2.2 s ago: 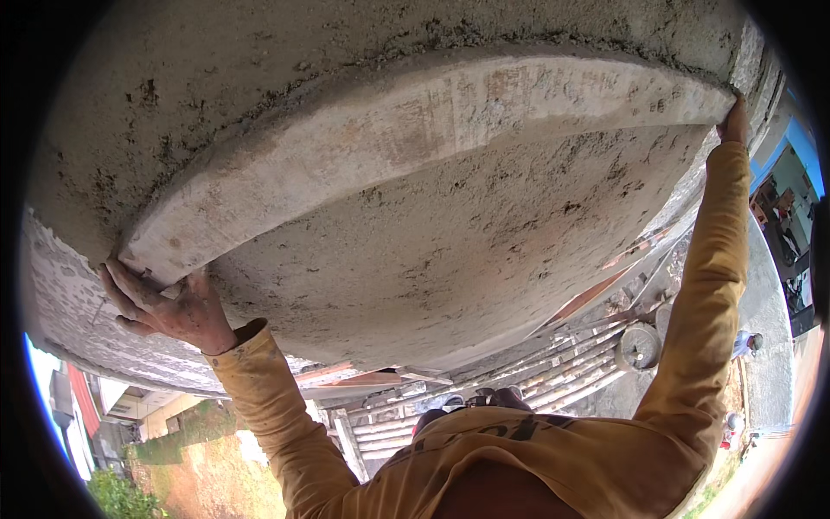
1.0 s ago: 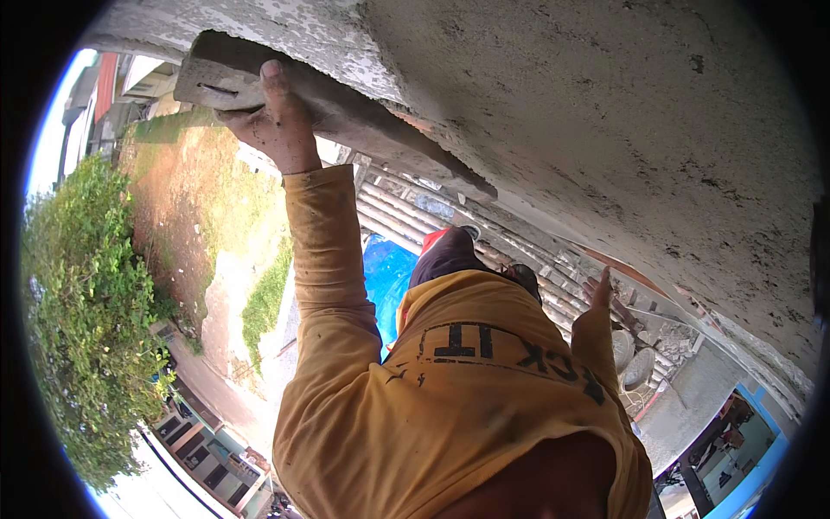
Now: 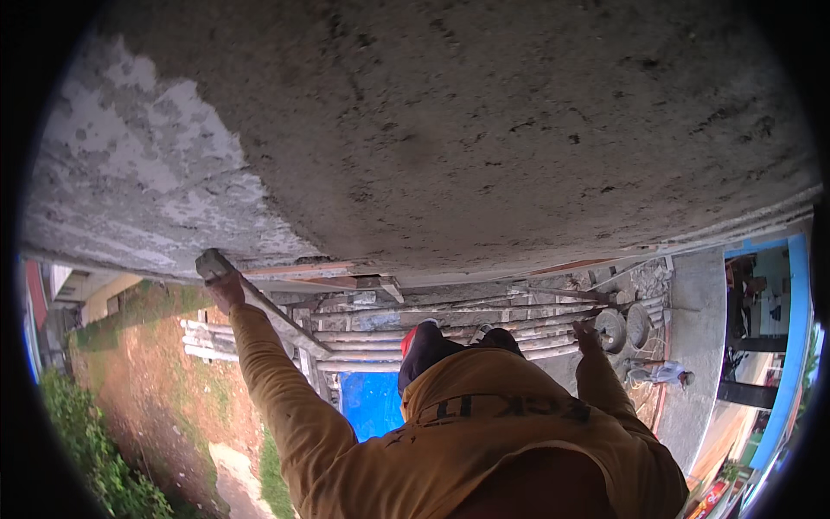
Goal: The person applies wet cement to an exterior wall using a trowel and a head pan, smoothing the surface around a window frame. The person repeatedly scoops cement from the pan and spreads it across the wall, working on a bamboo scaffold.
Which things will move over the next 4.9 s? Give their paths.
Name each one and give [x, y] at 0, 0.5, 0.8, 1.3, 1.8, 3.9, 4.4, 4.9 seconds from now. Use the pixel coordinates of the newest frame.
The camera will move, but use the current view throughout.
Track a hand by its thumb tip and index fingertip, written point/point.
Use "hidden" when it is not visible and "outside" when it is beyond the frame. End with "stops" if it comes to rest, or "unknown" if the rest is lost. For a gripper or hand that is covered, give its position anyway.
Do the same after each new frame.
long wooden screed board: [270, 311] [278, 342] hidden hidden hidden hidden hidden hidden
left hand: [234, 270]/[223, 274] [286, 290]/[268, 289] [378, 326]/[367, 315] [460, 267]/[449, 258] [562, 248]/[556, 232] [561, 206]/[544, 199] [574, 217]/[560, 209] [579, 219]/[565, 211]
right hand: [573, 324]/[578, 326] [555, 334]/[559, 340] [581, 333]/[582, 333] [516, 402]/[518, 399] [546, 381]/[544, 384] [552, 390]/[546, 393] [552, 392]/[549, 392] [539, 395]/[538, 398]

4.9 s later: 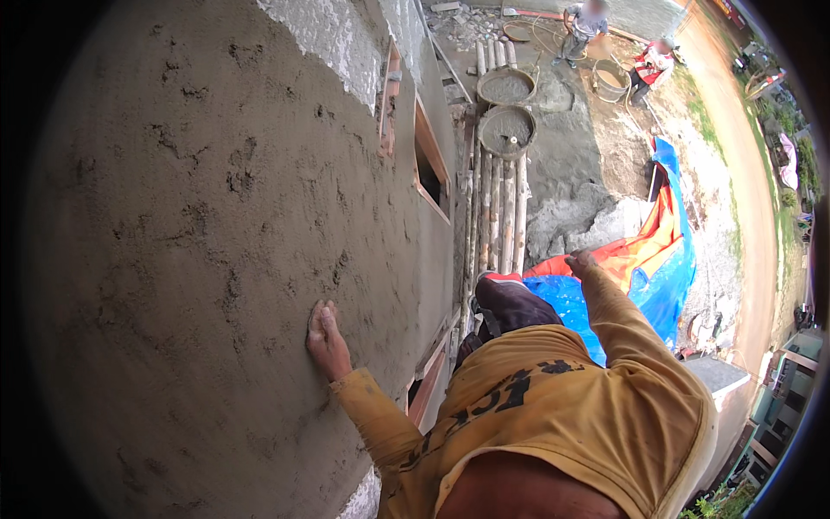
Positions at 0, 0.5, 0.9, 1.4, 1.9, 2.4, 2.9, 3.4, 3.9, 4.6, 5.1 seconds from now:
left hand: [322, 310]/[321, 302] [322, 308]/[319, 300] [329, 301]/[324, 297] [287, 270]/[269, 261] [276, 358]/[257, 419] [277, 331]/[250, 394] [277, 389]/[262, 442] unknown
right hand: [566, 260]/[571, 256] [570, 263]/[574, 264] [564, 232]/[569, 236] [491, 146]/[493, 145] [282, 70]/[286, 47] [281, 52]/[288, 29] [475, 201]/[489, 188] [535, 124]/[549, 123] [531, 187]/[542, 186] [513, 153]/[524, 153] [533, 213]/[541, 214]

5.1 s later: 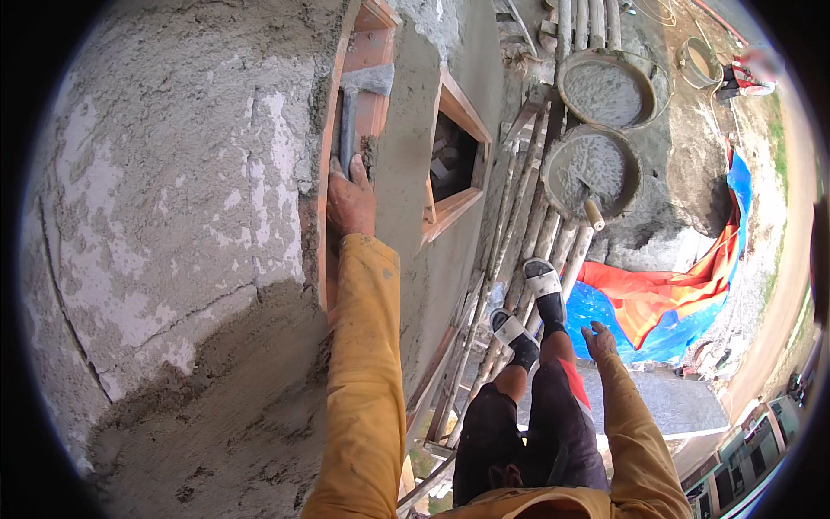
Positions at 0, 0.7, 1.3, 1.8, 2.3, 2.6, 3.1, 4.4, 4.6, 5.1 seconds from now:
wooden-handled steel trowel: [589, 201] [589, 201] [589, 196] [645, 191] [568, 154] [576, 163] [559, 217] [564, 219] [576, 226] [585, 235]
gray metal hammer: [349, 130] [357, 139] [331, 149] [333, 153] [340, 150] [341, 150] [339, 150] [312, 141] [313, 136] [317, 134]
left hand: [356, 157]/[333, 159] [353, 173]/[342, 176] [340, 173]/[317, 172] [341, 178]/[319, 179] [349, 170]/[327, 172] [349, 170]/[328, 170] [349, 171]/[327, 172] [338, 164]/[314, 161] stops
right hand: [583, 329]/[594, 323] [582, 358]/[590, 354] [582, 214]/[592, 218] [631, 259]/[642, 256] [599, 203]/[605, 189] [615, 222]/[619, 208] [592, 269]/[599, 256] [561, 229]/[556, 233] [571, 255]/[568, 255] [583, 262]/[592, 262]

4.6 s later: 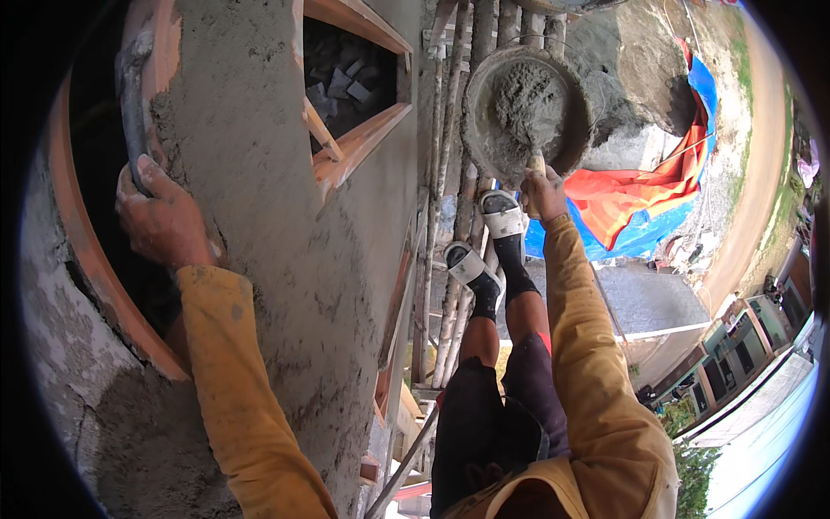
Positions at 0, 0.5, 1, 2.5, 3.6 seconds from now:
wooden-handled steel trowel: [532, 132] [551, 146] [522, 126] hidden [517, 130]
gray metal hammer: [134, 127] [134, 125] [134, 120] hidden [139, 171]
right hand: [528, 170]/[524, 170] [546, 176]/[556, 174] [517, 151]/[517, 147] [131, 389]/[127, 319] [498, 143]/[496, 146]

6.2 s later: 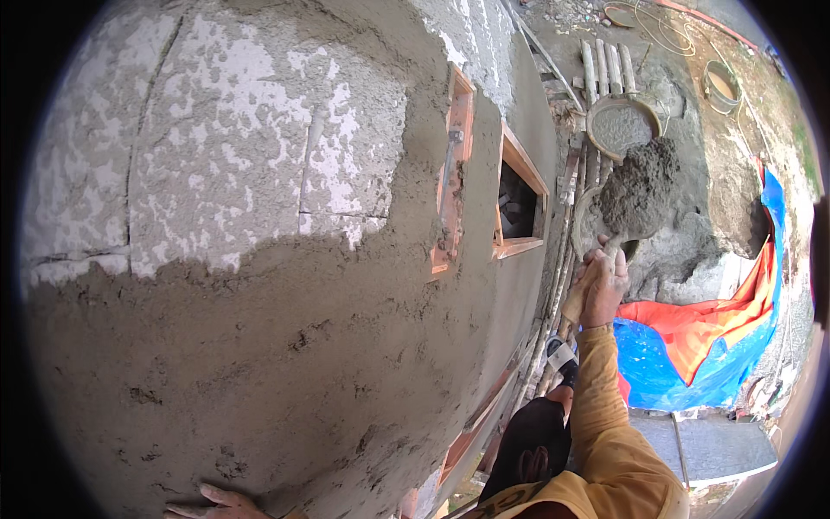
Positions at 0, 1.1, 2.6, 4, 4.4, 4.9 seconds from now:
wooden-handled steel trowel: [625, 221] [599, 238] [506, 279] [617, 244] [451, 66] [571, 220]
right hand: [598, 251]/[596, 239] [594, 248]/[594, 250] [492, 340]/[504, 327] [611, 269]/[604, 261] [408, 170]/[442, 145] [557, 271]/[569, 262]

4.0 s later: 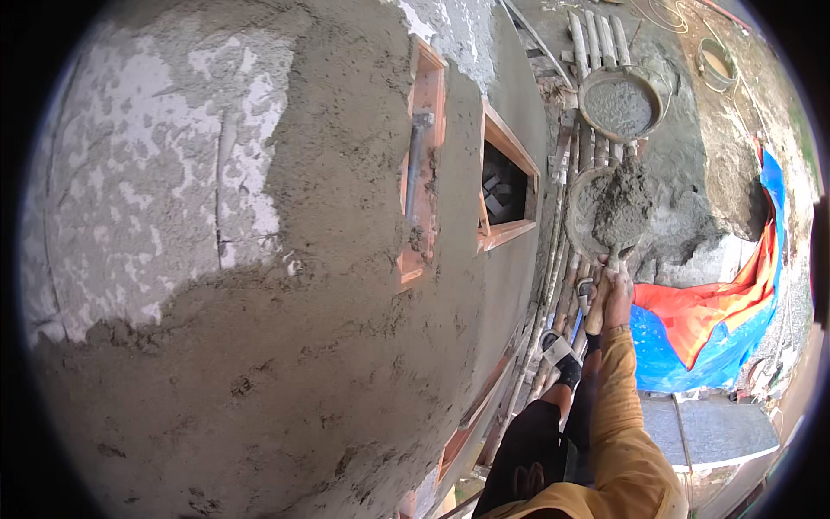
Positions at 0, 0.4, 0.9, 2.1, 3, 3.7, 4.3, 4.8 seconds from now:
wooden-handled steel trowel: [617, 234] [374, 26] [561, 212] [599, 218] [602, 251] [329, 396] [294, 373] [404, 190]
left hand: [194, 502]/outside [191, 518]/outside [191, 518]/outside [274, 408]/[225, 418] [180, 515]/outside outside unknown
right hand: [611, 263]/[602, 254] [331, 174]/[375, 134] [545, 276]/[560, 262] [589, 233]/[589, 236] [598, 291]/[591, 280] [342, 455]/[348, 433] [293, 441]/[294, 419] [354, 314]/[378, 275]

